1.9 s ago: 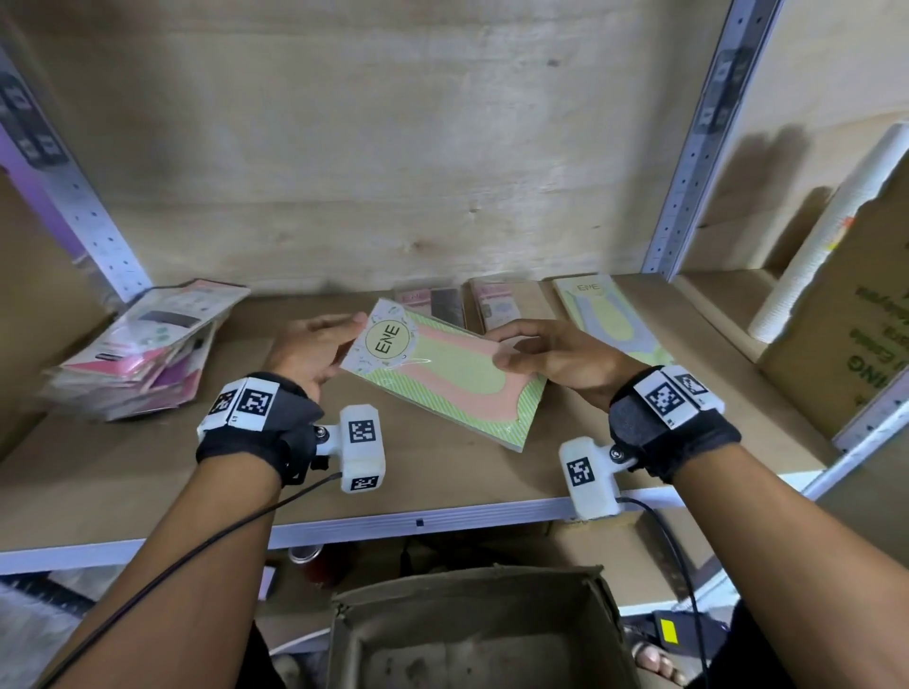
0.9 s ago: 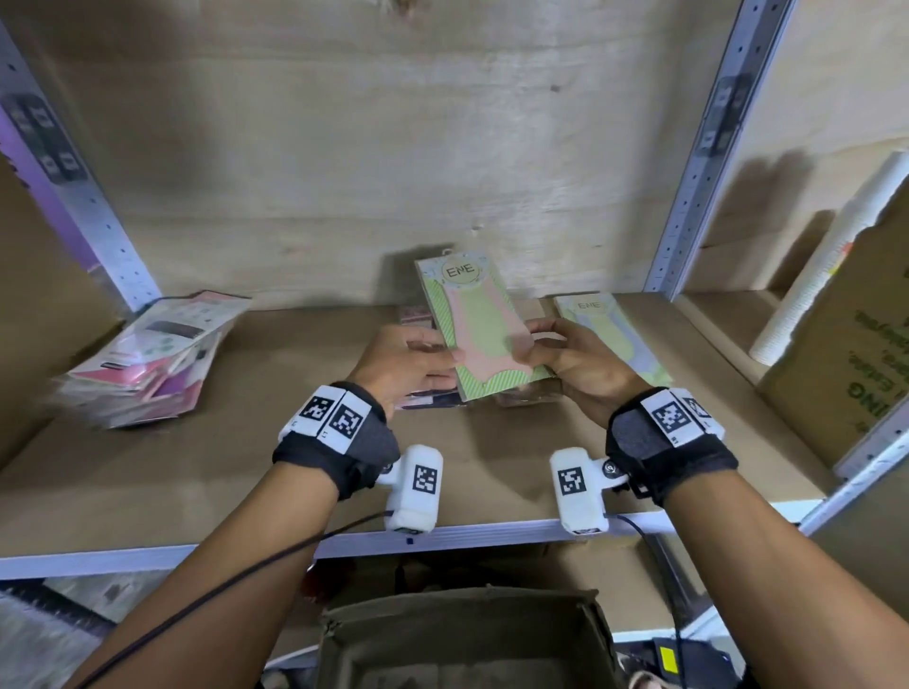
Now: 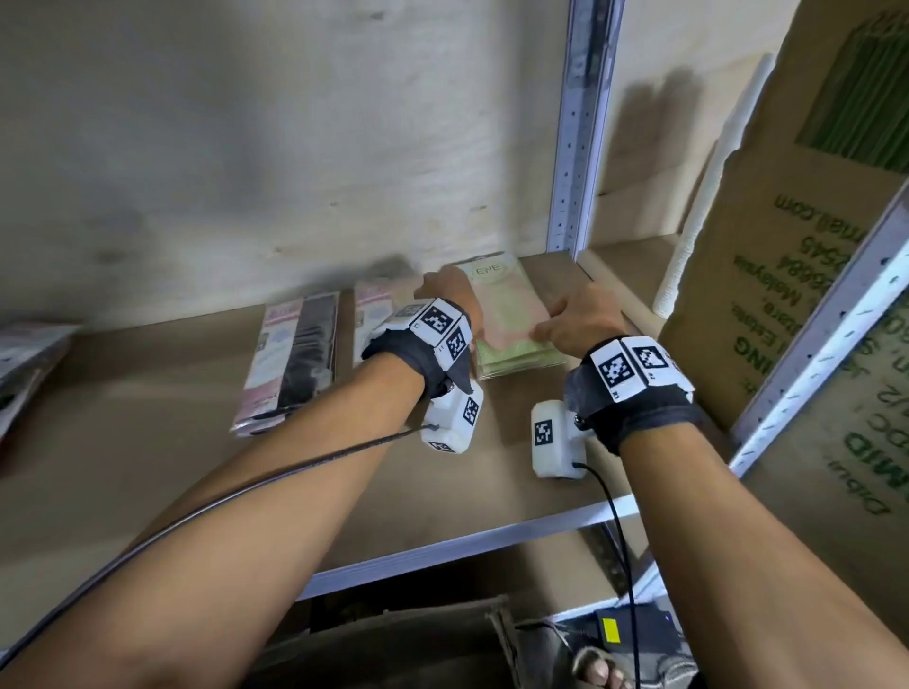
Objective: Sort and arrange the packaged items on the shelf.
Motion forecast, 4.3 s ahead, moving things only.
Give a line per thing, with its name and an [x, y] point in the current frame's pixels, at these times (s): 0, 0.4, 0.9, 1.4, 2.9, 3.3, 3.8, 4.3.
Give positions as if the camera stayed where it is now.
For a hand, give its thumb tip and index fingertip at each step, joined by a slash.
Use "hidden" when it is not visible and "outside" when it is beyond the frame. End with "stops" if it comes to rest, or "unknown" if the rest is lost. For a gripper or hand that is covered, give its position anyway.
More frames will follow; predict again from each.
green packet with pink sock: [506, 308] [505, 313] [504, 311] [450, 305] stops
pink-label beige stocking packet: [26, 348] [26, 348] [26, 348] [26, 348] [137, 363] [217, 317] [262, 293] [316, 328]
left hand: [477, 319]/[455, 303] [468, 316]/[450, 299] [472, 320]/[448, 302] [286, 297]/[281, 299] outside [27, 404]/[2, 330] [84, 298]/[103, 302] [188, 312]/[214, 321]
right hand: [533, 329]/[557, 315] [537, 339]/[555, 322] [534, 343]/[554, 328] [430, 312]/[429, 318] [17, 387]/[31, 377] [102, 321]/[127, 306] [218, 289]/[223, 321] [273, 342]/[270, 344]

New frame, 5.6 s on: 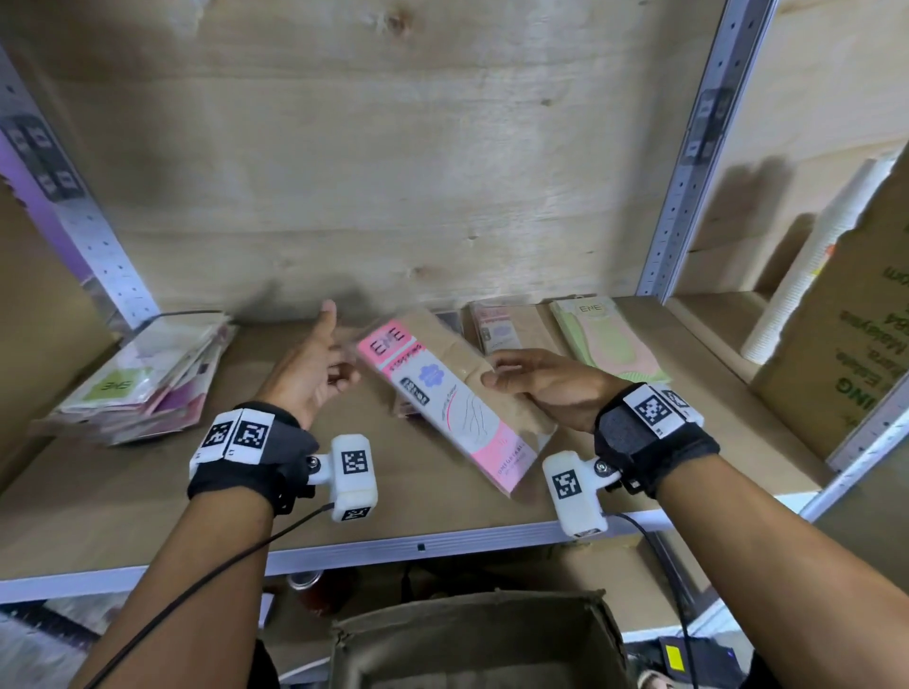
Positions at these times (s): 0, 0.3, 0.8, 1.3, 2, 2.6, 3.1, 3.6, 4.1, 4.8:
pink-label beige stocking packet: [454, 398] [479, 333] [503, 313] [521, 339] [521, 344] [510, 328] stops
green packet with white sock: [145, 361] [145, 361] [145, 361] [145, 361] [145, 361] [145, 361] [145, 358] [151, 360] [226, 373] [343, 328]
left hand: [333, 302]/[366, 335] [448, 353]/[452, 365] [481, 337]/[484, 335] [496, 367]/[486, 349] [498, 375]/[488, 357] [346, 326]/[349, 329] [107, 371]/[103, 375] [115, 399]/[107, 417] [181, 417]/[191, 382] [309, 312]/[294, 337]
right hand: [485, 383]/[472, 383] [504, 338]/[497, 335] [536, 339]/[544, 314] [558, 355]/[563, 341] [554, 365]/[563, 352] [471, 342]/[464, 338] [228, 383]/[223, 382] [175, 392]/[189, 370] [272, 397]/[265, 379] [383, 252]/[384, 283]

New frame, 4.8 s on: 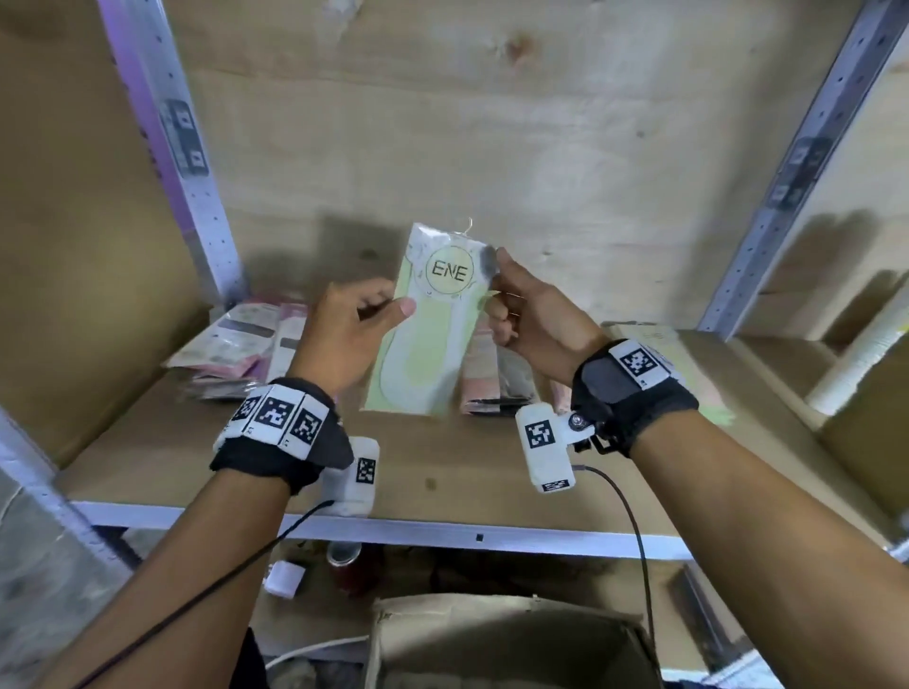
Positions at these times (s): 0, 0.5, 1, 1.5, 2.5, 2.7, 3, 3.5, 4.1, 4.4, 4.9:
green packet with white sock: [432, 321] [483, 363] [511, 401] [514, 378] [668, 331] [674, 345] [672, 362] stops
left hand: [412, 301]/[391, 323] [455, 316]/[456, 326] [463, 313]/[467, 325] [472, 315]/[472, 325] [670, 360]/[644, 348] [679, 367]/[649, 356] [674, 380]/[646, 362] [674, 385]/[637, 358] [670, 324]/[636, 320] [515, 312]/[509, 319] [287, 329]/[287, 339]
right hand: [489, 255]/[482, 283] [513, 373]/[502, 363] [553, 397]/[541, 388] [564, 394]/[558, 384] [706, 365]/[721, 353] [703, 382]/[714, 375] [696, 394]/[703, 392] [704, 399]/[717, 392] [711, 368]/[718, 366] [652, 360]/[647, 356] [416, 370]/[409, 367]

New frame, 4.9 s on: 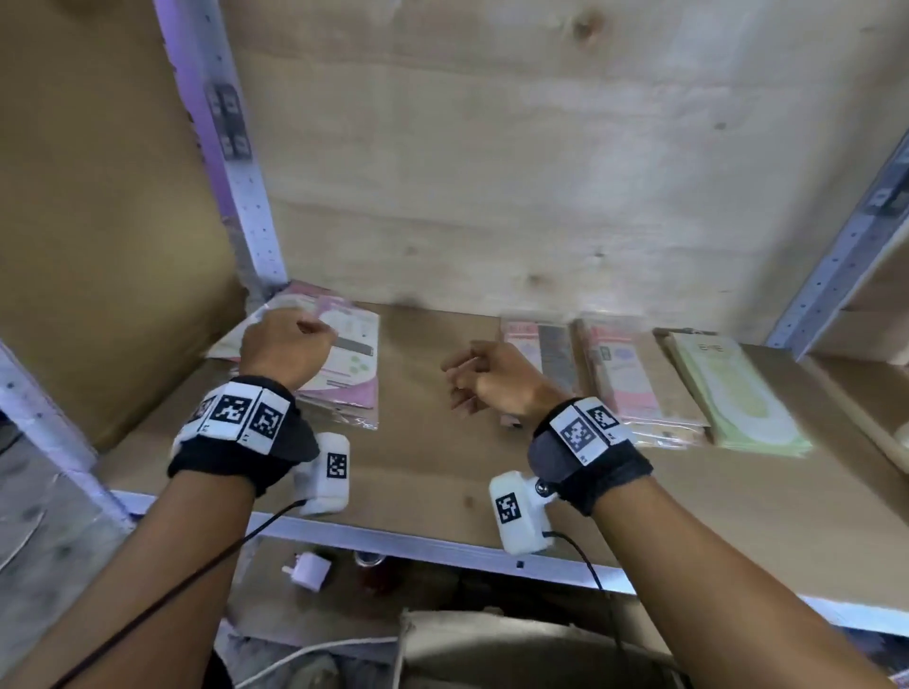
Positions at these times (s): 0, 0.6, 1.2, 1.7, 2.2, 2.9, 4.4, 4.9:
purple-label beige stocking packet: [348, 355] [348, 356] [447, 323] [512, 299] [545, 389] [587, 431] [448, 354] [406, 372]
left hand: [329, 327]/[327, 337] [333, 362]/[322, 382] [402, 323]/[374, 322] [452, 336]/[449, 305] [514, 339]/[514, 338] [489, 310]/[490, 324] [431, 381]/[433, 375] [408, 387]/[397, 388]
right hand: [461, 378]/[453, 374] [394, 400]/[392, 388] [474, 344]/[459, 311] [544, 301]/[545, 326] [571, 360]/[554, 367] [614, 446]/[589, 419] [478, 385]/[480, 376] [448, 398]/[461, 393]

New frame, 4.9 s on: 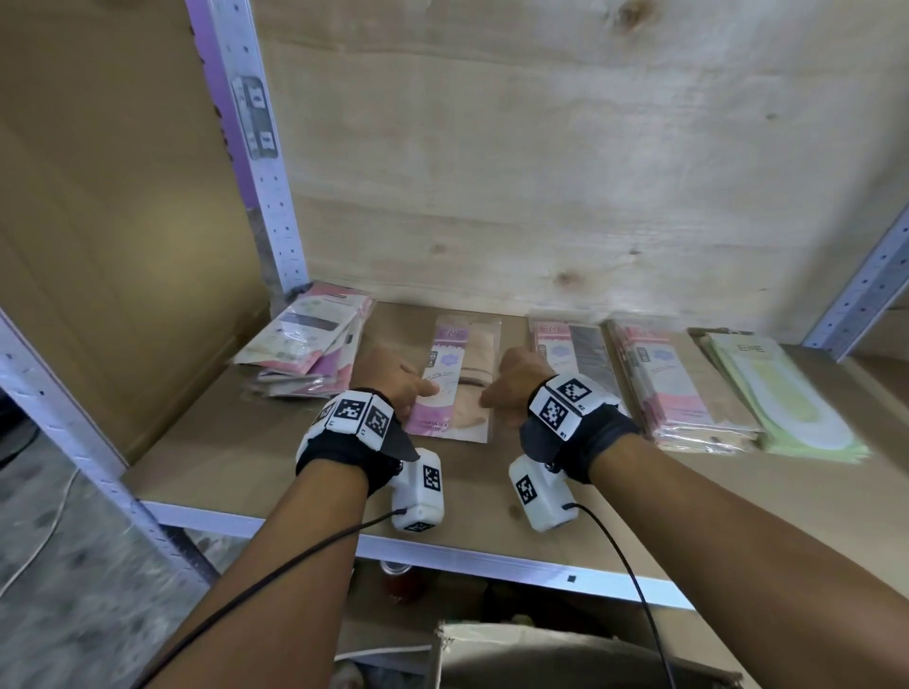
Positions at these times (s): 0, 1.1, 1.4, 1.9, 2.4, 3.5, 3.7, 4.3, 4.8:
purple-label beige stocking packet: [457, 376] [470, 357] stops
pink-label black stocking packet: [301, 331] [301, 331] [312, 320] [318, 327] [359, 342] [508, 379] [525, 394] [564, 414] [585, 403]
left hand: [440, 390]/[429, 391] [377, 337]/[383, 326] [291, 339]/[279, 327] [279, 338]/[286, 356] [320, 369]/[332, 378] [481, 354]/[479, 354] [462, 328]/[458, 334] [481, 309]/[475, 353] [460, 303]/[487, 343]
right hand: [484, 401]/[497, 396] [478, 365]/[489, 354] [404, 358]/[397, 346] [356, 355]/[342, 356] [384, 364]/[390, 363] [558, 380]/[550, 372] [578, 395]/[564, 376] [629, 413]/[610, 399] [649, 408]/[632, 402]

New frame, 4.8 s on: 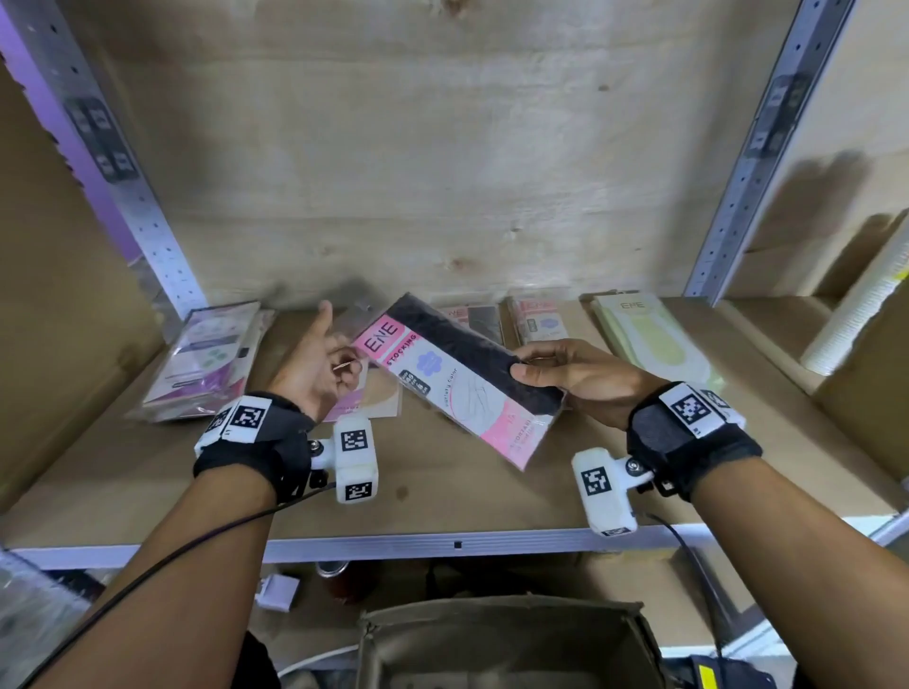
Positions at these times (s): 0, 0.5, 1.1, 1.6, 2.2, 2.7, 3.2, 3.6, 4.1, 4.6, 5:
pink-label black stocking packet: [459, 379] [459, 325] [462, 340] [467, 345] [453, 345] stops
purple-label beige stocking packet: [203, 352] [203, 352] [203, 352] [203, 352] [203, 352] [217, 351] [220, 355] [262, 355] [338, 332] [421, 351] [450, 357]
left hand: [332, 302]/[366, 337] [449, 359]/[448, 349] [441, 369]/[429, 356] [454, 372]/[434, 360] [340, 313]/[339, 326] [180, 364]/[179, 375] [169, 388]/[184, 391] [215, 343]/[223, 358] [297, 333]/[296, 333] [377, 330]/[389, 335] [371, 308]/[376, 322]
right hand: [513, 375]/[502, 372] [486, 342]/[503, 332] [491, 360]/[503, 350] [495, 370]/[505, 359] [445, 341]/[443, 333] [272, 357]/[269, 354] [241, 386]/[241, 373] [298, 368]/[288, 357] [371, 365]/[365, 351] [484, 354]/[480, 344] [525, 348]/[515, 337]

